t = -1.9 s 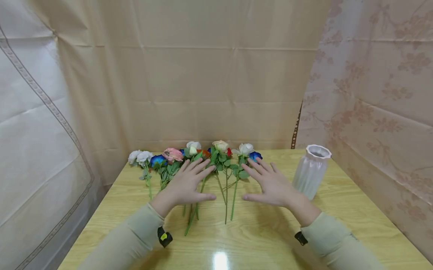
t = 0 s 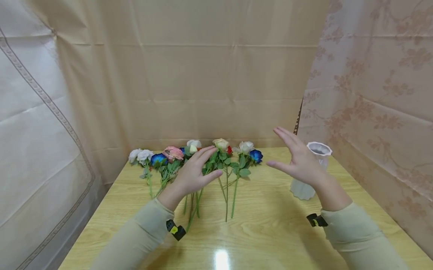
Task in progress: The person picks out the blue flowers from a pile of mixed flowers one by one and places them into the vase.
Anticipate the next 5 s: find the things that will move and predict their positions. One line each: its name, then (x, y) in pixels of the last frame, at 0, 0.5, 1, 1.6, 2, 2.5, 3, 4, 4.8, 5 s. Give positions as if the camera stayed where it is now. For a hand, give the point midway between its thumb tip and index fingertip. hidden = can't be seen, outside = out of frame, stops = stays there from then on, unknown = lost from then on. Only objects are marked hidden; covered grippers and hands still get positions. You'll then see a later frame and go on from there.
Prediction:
left hand: (221, 159) (223, 157) (226, 157) (231, 159) (233, 159) (240, 162) (246, 166) (256, 172) stops
right hand: (271, 146) (280, 141) (291, 138) (304, 136) (313, 136) (320, 140) (322, 149) (316, 162) (314, 163) (310, 162)

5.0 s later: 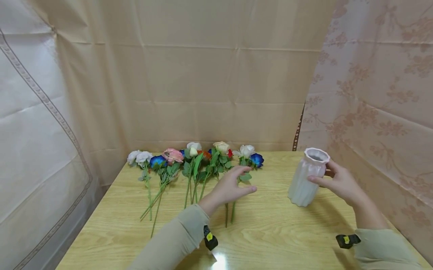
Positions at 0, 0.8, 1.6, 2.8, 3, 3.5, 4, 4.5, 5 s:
white ribbed vase: (307, 178) (289, 178) (284, 180) stops
white rose: (247, 151) (247, 151) (247, 151) (247, 151) (247, 151) (247, 151) (247, 151) (246, 150) (238, 150)
left hand: (256, 178) (246, 179) (238, 176) (243, 158) (245, 157) (245, 159) (248, 167) (246, 170) (239, 171)
right hand: (313, 168) (293, 169) (288, 170) stops

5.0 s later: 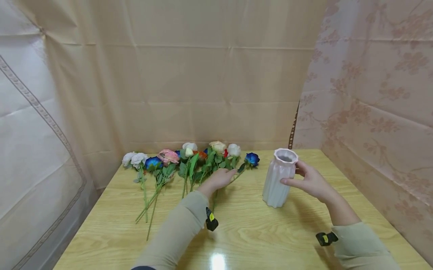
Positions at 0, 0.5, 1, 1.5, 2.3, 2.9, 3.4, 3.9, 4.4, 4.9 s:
white rose: (233, 150) (233, 151) (241, 152) stops
left hand: (235, 170) (228, 170) (238, 168) (235, 172) (228, 167) (228, 150) (228, 143) (232, 147) (237, 156) (241, 169)

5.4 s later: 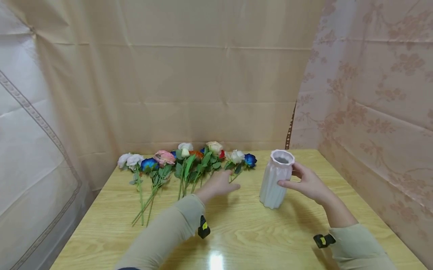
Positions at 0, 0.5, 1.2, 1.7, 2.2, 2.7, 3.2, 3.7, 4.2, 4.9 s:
blue rose: (250, 160) (250, 160) (250, 160) (250, 160) (250, 160) (250, 163) (250, 167) stops
left hand: (238, 178) (236, 183) (234, 192) (234, 194) (233, 196) (233, 197) (229, 199) (228, 198) (228, 194) (227, 192)

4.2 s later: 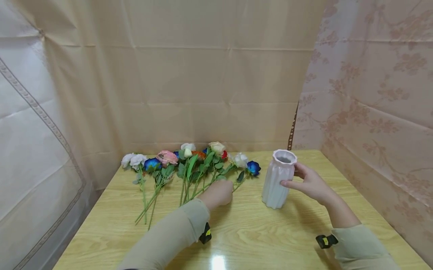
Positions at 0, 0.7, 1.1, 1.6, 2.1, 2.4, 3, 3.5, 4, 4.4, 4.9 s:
blue rose: (253, 168) (254, 169) (253, 169) (254, 168) (258, 162) (256, 156) (243, 132) (230, 125) (228, 125) (238, 133) (219, 124)
left hand: (230, 193) (229, 192) (228, 194) (230, 194) (233, 186) (232, 184) (231, 174) (226, 170) (218, 169) (215, 170) (213, 170)

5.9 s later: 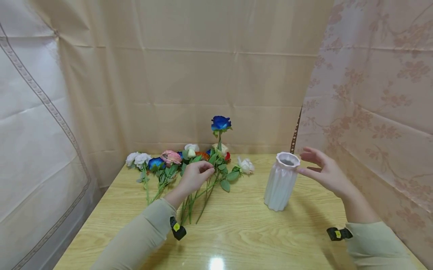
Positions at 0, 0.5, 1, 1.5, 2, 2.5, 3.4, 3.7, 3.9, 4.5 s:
blue rose: (221, 123) (218, 123) (218, 122) (219, 121) (219, 120) (219, 121) (224, 123) (226, 124) (229, 125) (231, 129)
left hand: (215, 170) (216, 170) (217, 169) (218, 168) (219, 168) (220, 169) (224, 171) (225, 173) (227, 174) (231, 178)
right hand: (300, 159) (294, 152) (284, 147) (271, 146) (255, 148) (241, 152) (232, 157) (231, 159) (231, 159) (231, 163)

